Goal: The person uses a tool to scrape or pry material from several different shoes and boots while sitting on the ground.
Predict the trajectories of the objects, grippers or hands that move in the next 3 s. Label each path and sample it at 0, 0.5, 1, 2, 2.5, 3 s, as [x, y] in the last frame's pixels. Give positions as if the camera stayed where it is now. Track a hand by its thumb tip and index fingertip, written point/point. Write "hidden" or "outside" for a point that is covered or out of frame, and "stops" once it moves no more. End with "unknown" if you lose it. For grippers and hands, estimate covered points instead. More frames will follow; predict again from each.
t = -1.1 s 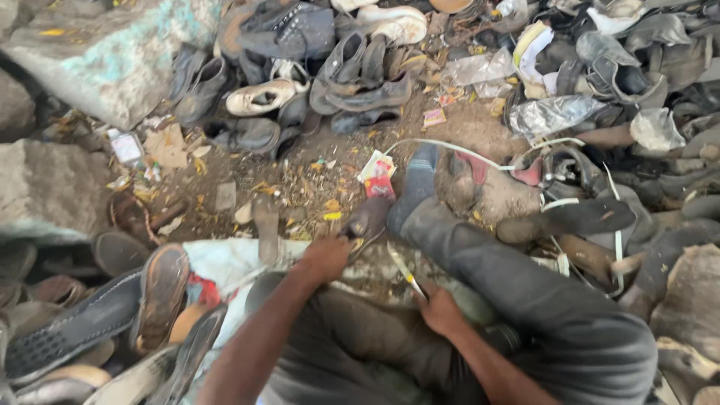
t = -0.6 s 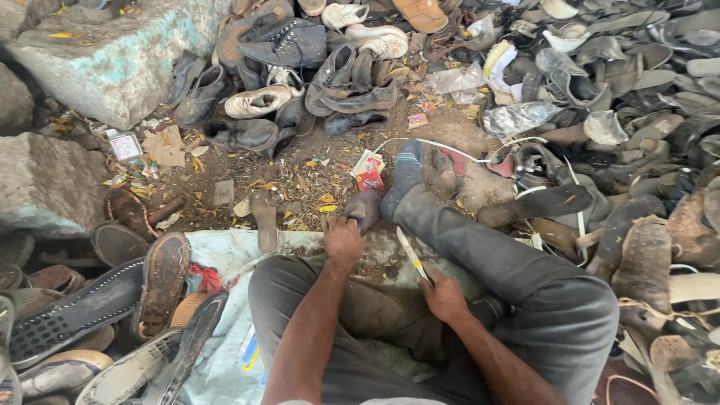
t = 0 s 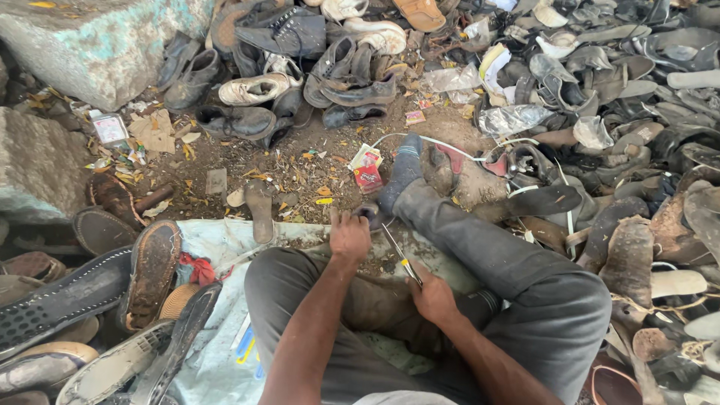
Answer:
knife with yellow band: [404, 260] [377, 235] [384, 244] [392, 252] [367, 238] [366, 244]
left hand: [363, 228]/[359, 222] [363, 243]/[357, 235] [362, 237]/[363, 238] [346, 220]/[346, 218] [356, 227]/[356, 221] [359, 229]/[359, 226]
right hand: [407, 279]/[410, 260] [383, 252]/[384, 233] [393, 265]/[393, 242] [398, 277]/[400, 257] [371, 251]/[369, 246] [368, 260]/[367, 257]

